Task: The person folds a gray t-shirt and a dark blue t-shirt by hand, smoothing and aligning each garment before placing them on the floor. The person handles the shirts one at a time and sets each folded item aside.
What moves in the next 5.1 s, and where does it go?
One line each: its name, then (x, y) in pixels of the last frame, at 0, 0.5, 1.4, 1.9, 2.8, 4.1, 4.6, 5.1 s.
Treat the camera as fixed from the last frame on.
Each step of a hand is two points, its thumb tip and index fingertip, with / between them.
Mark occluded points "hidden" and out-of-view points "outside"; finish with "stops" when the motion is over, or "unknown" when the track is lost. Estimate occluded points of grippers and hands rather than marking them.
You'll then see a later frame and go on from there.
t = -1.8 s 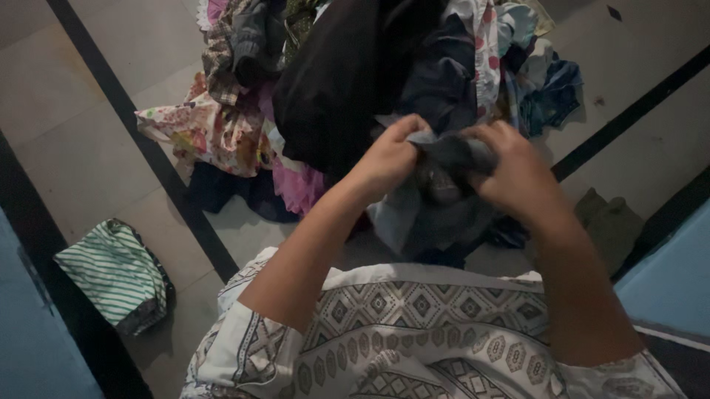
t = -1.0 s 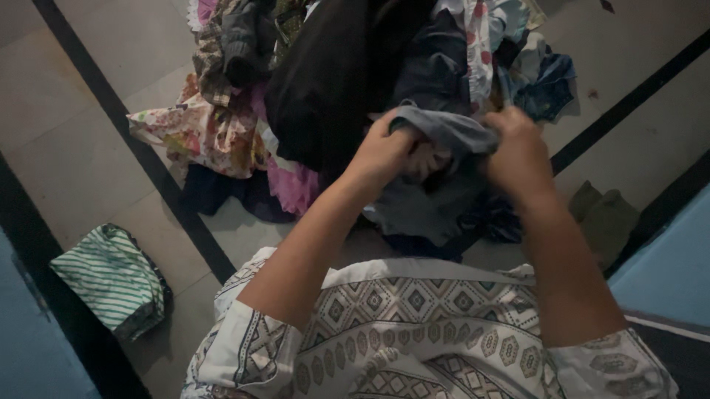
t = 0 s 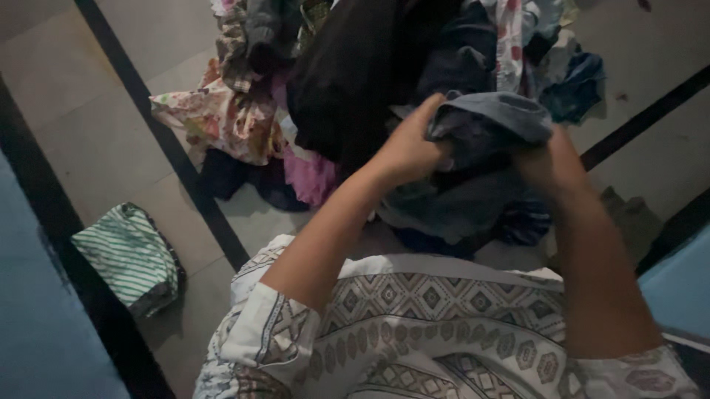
gray printed t-shirt: (477, 161) (473, 168) (471, 157) (439, 139) (461, 122) (463, 168) (445, 170) (466, 174)
left hand: (451, 153)/(446, 88) (454, 155)/(451, 137) (477, 161)/(482, 156) (442, 103)/(457, 98) (433, 156)/(427, 86) (464, 172)/(468, 146) (422, 129)/(424, 116) (428, 156)/(436, 121)
right hand: (509, 137)/(500, 133) (501, 176)/(498, 159) (498, 159)/(513, 136) (482, 136)/(490, 116) (522, 119)/(522, 108) (453, 184)/(467, 134) (467, 164)/(478, 142) (488, 161)/(481, 143)

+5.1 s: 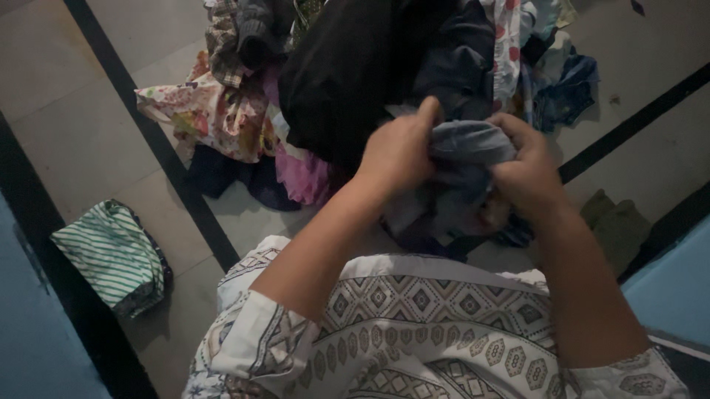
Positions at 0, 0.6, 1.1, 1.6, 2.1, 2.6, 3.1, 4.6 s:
gray printed t-shirt: (460, 172) (456, 155) (412, 148) (430, 158) (437, 135) (415, 179) (403, 180) (453, 142)
left hand: (422, 153)/(431, 118) (454, 155)/(465, 146) (422, 96)/(465, 108) (402, 100)/(396, 111) (307, 56)/(314, 64) (428, 109)/(431, 149) (426, 140)/(433, 129) (360, 121)/(371, 109)
right hand: (483, 159)/(475, 140) (468, 158)/(479, 119) (488, 139)/(498, 115) (512, 132)/(489, 155) (620, 119)/(611, 119) (444, 158)/(450, 120) (489, 118)/(473, 115) (644, 101)/(635, 109)

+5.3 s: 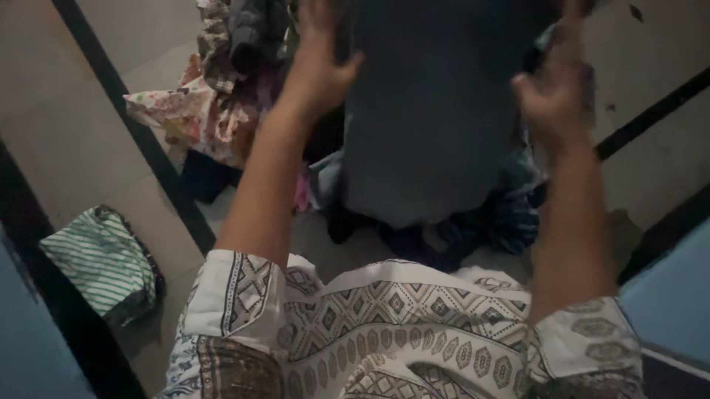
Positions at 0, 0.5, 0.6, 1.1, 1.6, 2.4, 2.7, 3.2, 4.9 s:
gray printed t-shirt: (433, 116) (415, 114) (417, 114) (419, 101) (461, 79) (459, 20) (424, 58) (428, 64) (445, 79)
left hand: (359, 50)/outside (355, 135)/(329, 124) (353, 136)/(324, 122) (350, 112)/(348, 124) (344, 29)/(333, 26) (325, 39)/(325, 20) (342, 109)/(335, 102) (334, 104)/(331, 108) unknown
right hand: (526, 80)/(569, 17) (476, 138)/(495, 120) (475, 134)/(488, 127) (504, 105)/(505, 103) (648, 47)/(649, 45) (580, 65)/(582, 68) (505, 123)/(504, 117) (516, 118)/(513, 123) (568, 48)/(587, 26)

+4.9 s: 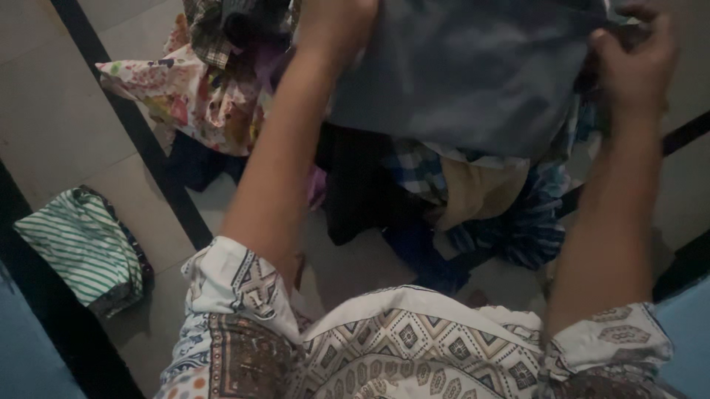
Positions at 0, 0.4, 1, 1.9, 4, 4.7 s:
gray printed t-shirt: (460, 72) (455, 74) (443, 97) (434, 102) stops
right hand: (602, 42)/(626, 17) (614, 74)/(602, 67) (590, 45)/(574, 51) (607, 45)/outside (603, 93)/(599, 85) (471, 218)/(468, 197)

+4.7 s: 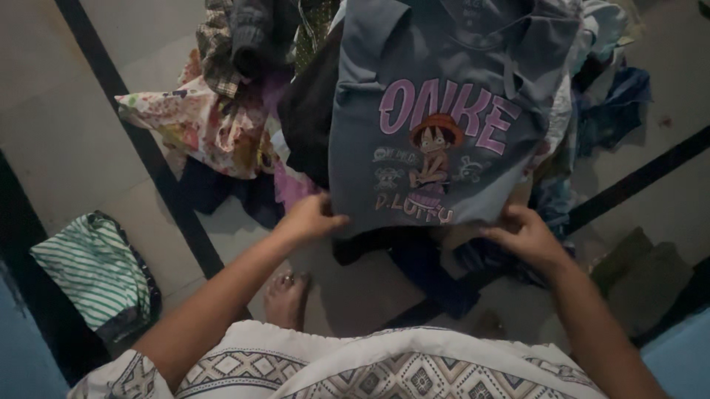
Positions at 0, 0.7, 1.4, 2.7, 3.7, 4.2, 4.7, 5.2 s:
gray printed t-shirt: (444, 116) (442, 137) (480, 68) (456, 80) (404, 56) (405, 61) (414, 56) (353, 111)
left hand: (344, 220)/(332, 203) (341, 206)/(349, 202) outside (462, 80)/(473, 30) outside outside (380, 34)/(348, 5) (316, 127)/(326, 98)
right hand: (486, 233)/(482, 210) (514, 230)/(531, 214) (617, 45)/(620, 39) (524, 70)/(524, 54) (399, 159)/(393, 111) (401, 168)/(395, 146) (439, 90)/(457, 61) (394, 164)/(417, 86)

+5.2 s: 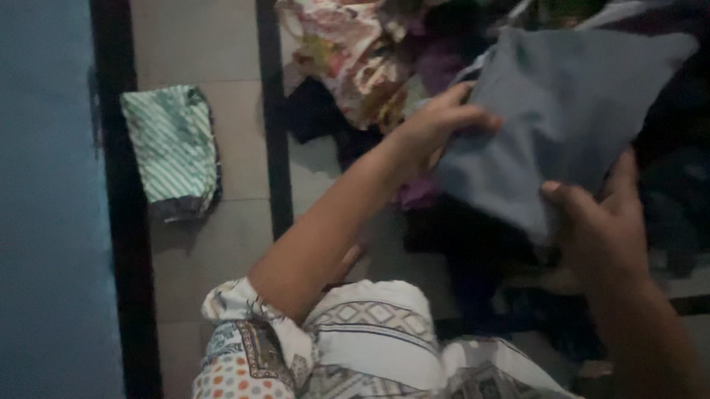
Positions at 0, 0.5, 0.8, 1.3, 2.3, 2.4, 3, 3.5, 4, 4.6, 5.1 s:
gray printed t-shirt: (555, 127) (347, 187) (321, 173) (323, 186) (313, 185) (301, 204) (229, 207) (217, 201) (197, 196) (205, 188) (205, 188)
green and white striped folded garment: (172, 150) (172, 150) (172, 150) (184, 135) (190, 108) stops
dark blue t-shirt: (327, 120) (327, 120) (327, 120) (327, 120) (327, 120) (327, 120) (327, 120) (327, 120) (327, 120) (323, 93) (486, 205)
left hand: (495, 122)/(493, 97) (314, 202)/(337, 203) (277, 189)/(307, 190) (227, 137)/(197, 121) (322, 209)/(344, 183) (314, 215)/(326, 195) (236, 192)/(234, 174) (248, 203)/(216, 177) (242, 186)/(226, 167) (348, 124)/(350, 117) (534, 109)/(509, 97)
right hand: (549, 195)/(608, 133) (364, 211)/(365, 154) (337, 200)/(334, 143) (337, 209)/(337, 161) (352, 234)/(336, 208) (345, 238)/(323, 213) (333, 213)/(324, 201) (343, 236)/(333, 225) (436, 224)/(431, 209) (511, 246)/(513, 231) (539, 278)/(559, 207)

